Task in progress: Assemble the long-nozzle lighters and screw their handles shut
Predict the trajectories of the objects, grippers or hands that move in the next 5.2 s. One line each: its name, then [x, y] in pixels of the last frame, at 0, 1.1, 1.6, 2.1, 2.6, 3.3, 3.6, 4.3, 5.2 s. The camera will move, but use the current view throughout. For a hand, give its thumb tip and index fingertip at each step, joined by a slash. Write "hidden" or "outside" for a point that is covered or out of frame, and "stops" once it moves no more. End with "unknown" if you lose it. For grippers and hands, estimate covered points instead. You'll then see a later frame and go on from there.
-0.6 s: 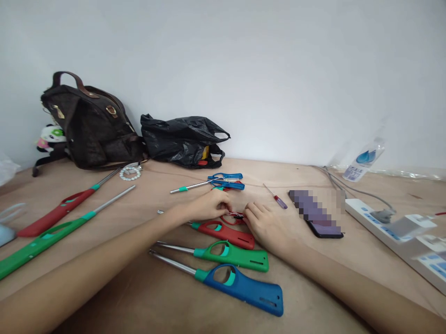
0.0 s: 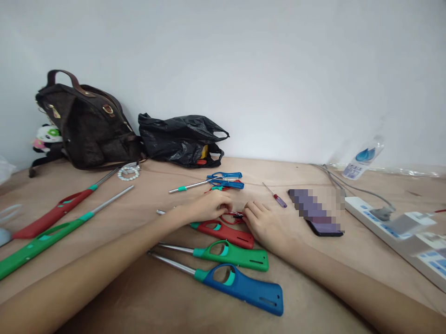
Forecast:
small teal trigger piece: [217, 188] [217, 188] [217, 188] [217, 188] [217, 188] [217, 188] [217, 188] [217, 188] [230, 208]
left hand: [225, 209]/[229, 216] [236, 209]/[235, 214] [235, 210]/[235, 215] [234, 214]/[236, 215] [227, 212]/[235, 219] [231, 214]/[230, 220] [230, 212]/[234, 221] [229, 218]/[233, 224] [227, 210]/[229, 211]

